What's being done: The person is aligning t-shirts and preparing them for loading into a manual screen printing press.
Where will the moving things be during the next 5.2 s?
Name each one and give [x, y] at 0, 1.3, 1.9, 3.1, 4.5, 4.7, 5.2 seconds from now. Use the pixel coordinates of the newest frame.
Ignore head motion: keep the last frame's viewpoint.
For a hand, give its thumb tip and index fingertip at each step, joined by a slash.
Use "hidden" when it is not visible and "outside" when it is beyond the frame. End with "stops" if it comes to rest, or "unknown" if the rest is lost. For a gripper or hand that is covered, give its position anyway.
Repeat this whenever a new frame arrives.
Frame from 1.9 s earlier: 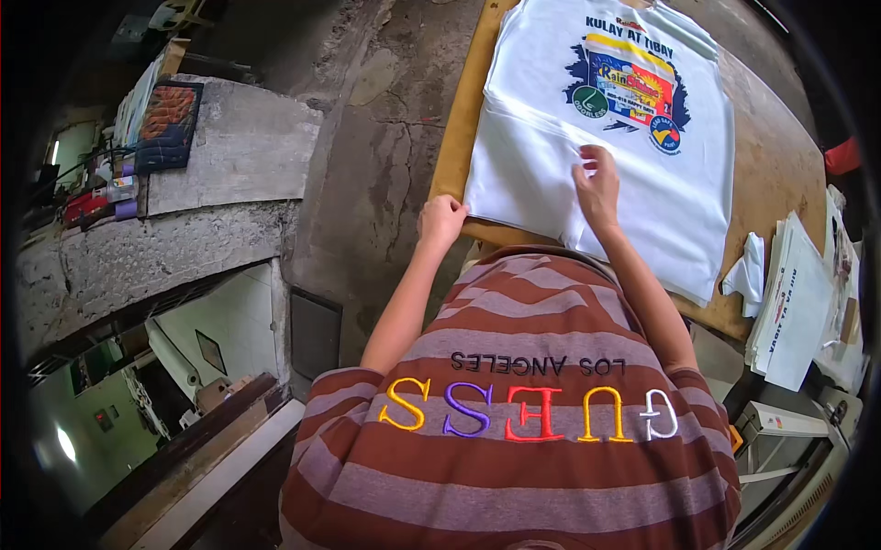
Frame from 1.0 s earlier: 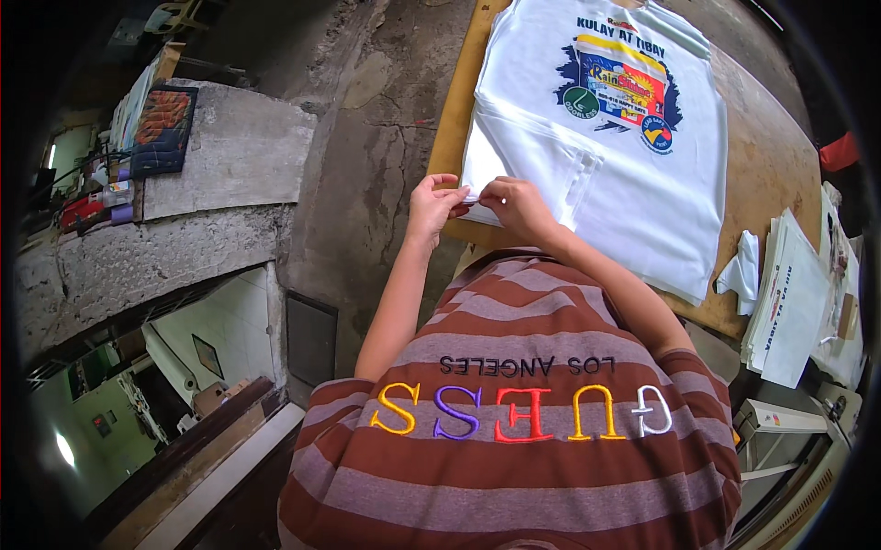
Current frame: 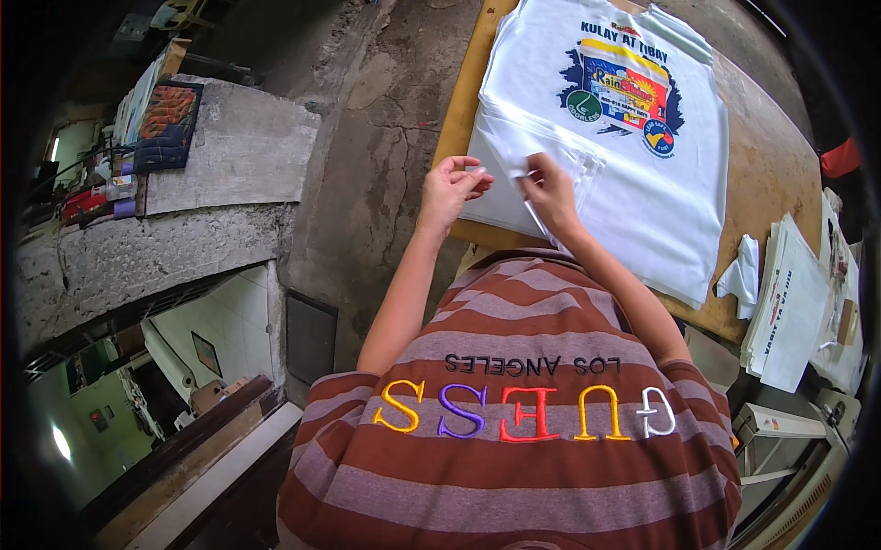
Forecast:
left hand: [484, 171]/[479, 164] [469, 199]/[457, 192] [477, 192]/[457, 189] [481, 185]/[467, 177] [473, 185]/[459, 182] [478, 182]/[463, 178] [481, 187]/[464, 182]
right hand: [521, 178]/[523, 170] [508, 190]/[511, 175] [497, 200]/[500, 196] [498, 199]/[503, 180] [493, 199]/[499, 193] [491, 197]/[500, 192] [525, 173]/[524, 175]

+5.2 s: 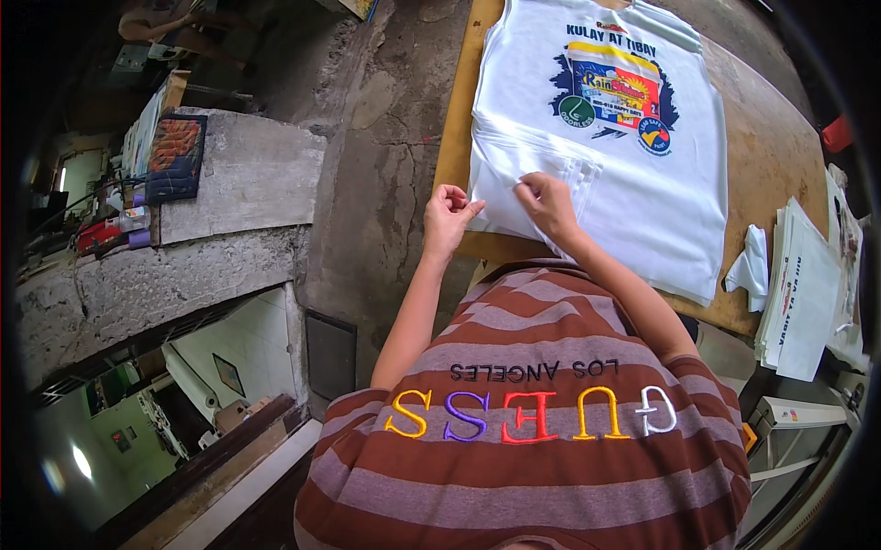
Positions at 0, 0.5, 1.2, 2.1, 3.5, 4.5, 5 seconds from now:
stack of white printed shirts: [600, 147] [601, 140] [604, 134] [630, 74] [603, 125] [654, 0] [716, 152]
left hand: [481, 203]/[464, 199] [484, 189]/[484, 192] [494, 187]/[501, 187] [501, 16]/[510, 24] [466, 76]/[484, 87] outside outside
right hand: [522, 186]/[522, 187] [573, 163]/[582, 154] [560, 240]/[562, 250] [765, 128]/[759, 123] [739, 157]/[723, 158] unknown

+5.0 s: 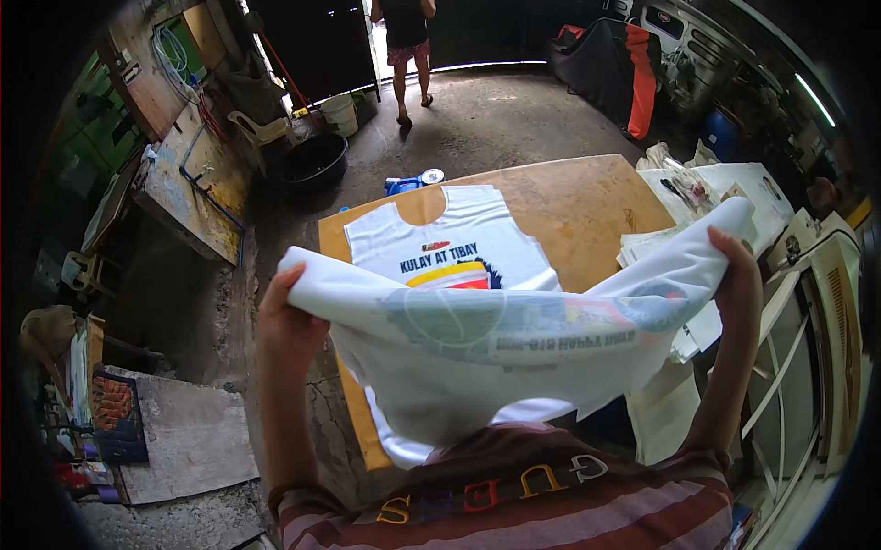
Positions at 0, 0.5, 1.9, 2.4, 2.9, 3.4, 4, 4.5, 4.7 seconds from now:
stack of white printed shirts: [509, 330] [573, 152] [589, 195] stops
white printed sleeveless shirt: [447, 254] [447, 254] [475, 257] [434, 280] [433, 291] [439, 309] [440, 321] stops
left hand: [292, 263]/[311, 261] [491, 146]/[492, 155] [401, 328]/[382, 313] [376, 292]/[359, 277] [408, 364]/[390, 345] [402, 406]/[384, 387] [369, 417]/[363, 417] [374, 428]/[371, 431] [375, 436]/[370, 438]
right hand: [716, 221]/[702, 225] [668, 139]/[669, 151] [529, 355]/[529, 329] [494, 314]/[495, 290] [517, 334]/[522, 311] [553, 343]/[564, 323] [584, 356]/[588, 356] [578, 359]/[584, 359] [581, 360]/[588, 363]

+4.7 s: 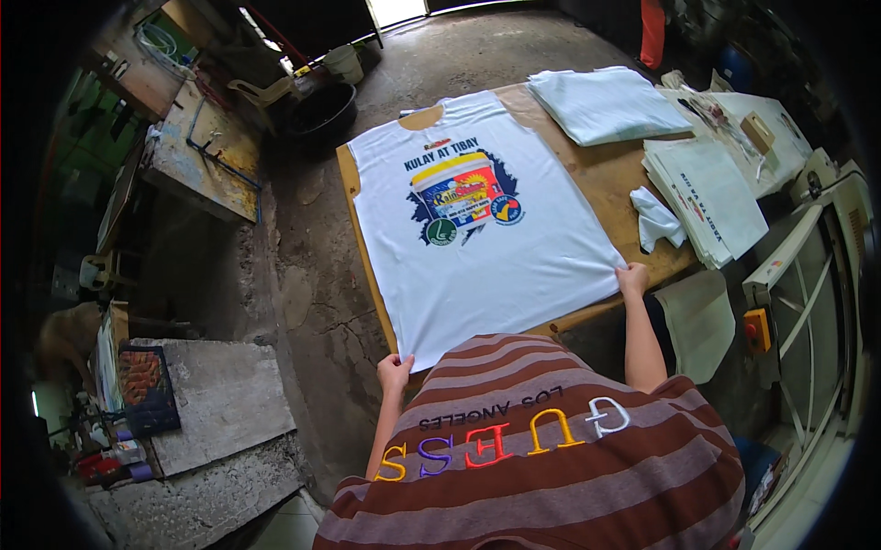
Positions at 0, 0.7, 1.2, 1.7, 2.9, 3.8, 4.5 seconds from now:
left hand: [412, 357]/[406, 360] [424, 329]/[401, 310] [444, 335]/[437, 310] [446, 339]/[438, 313] unknown
right hand: [617, 267]/[623, 270] [586, 261]/[601, 241] [587, 277]/[605, 259] [592, 279]/[609, 260] unknown

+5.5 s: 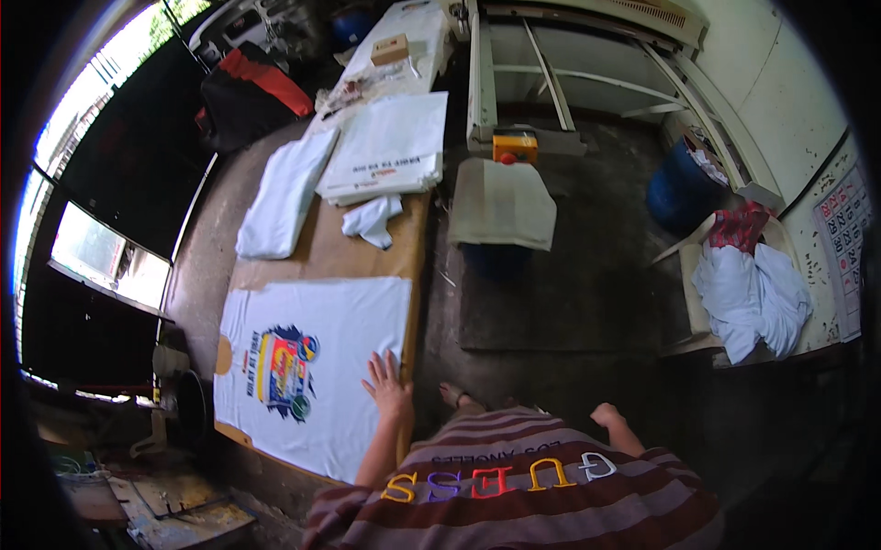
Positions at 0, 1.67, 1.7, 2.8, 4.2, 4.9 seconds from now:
white transfer paper sheets: [391, 143] [391, 137] [389, 135] [358, 224] [371, 192] [385, 143]
left hand: [408, 383]/[385, 353] [400, 221]/[409, 223] [393, 216]/[403, 221] [355, 296]/[351, 297] [371, 255]/[365, 257] [390, 192]/[387, 195]
right hand: [592, 414]/[594, 415] [431, 157]/[437, 163] [426, 162]/[431, 167] [435, 156]/[426, 149] [442, 212]/[454, 219] [482, 199]/[487, 206]

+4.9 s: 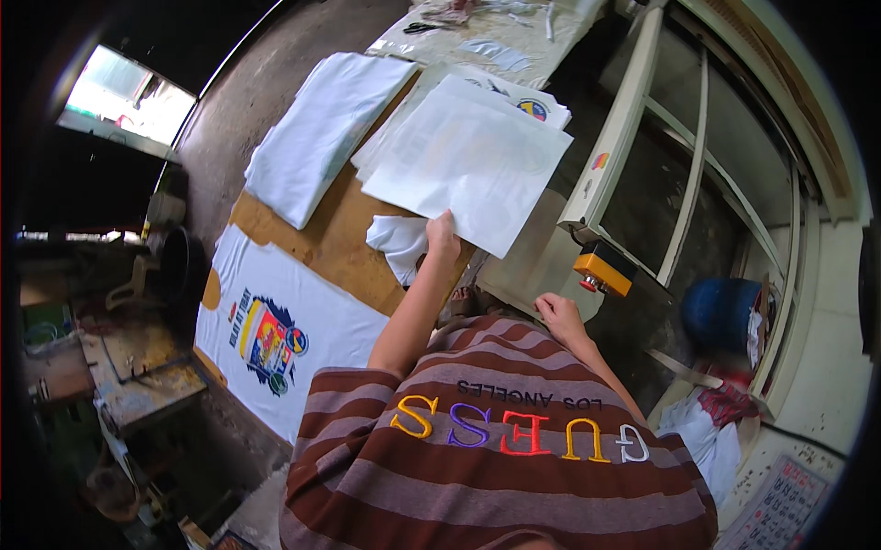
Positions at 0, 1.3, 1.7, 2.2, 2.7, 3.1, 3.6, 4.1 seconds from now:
white transfer paper sheets: [468, 162] [497, 179] stops
left hand: [448, 207]/[443, 203] [599, 341]/[602, 338] [649, 429]/[649, 428] [646, 472]/[645, 472] [703, 435]/[702, 436] [701, 461]/[700, 461] [679, 500]/[677, 497] [695, 481]/[696, 474]
right hand: [539, 301]/[539, 304] [573, 385]/[573, 387] [622, 451]/[621, 450] [612, 475]/[609, 472] [680, 491]/[676, 489] [684, 510]/[680, 510] stops

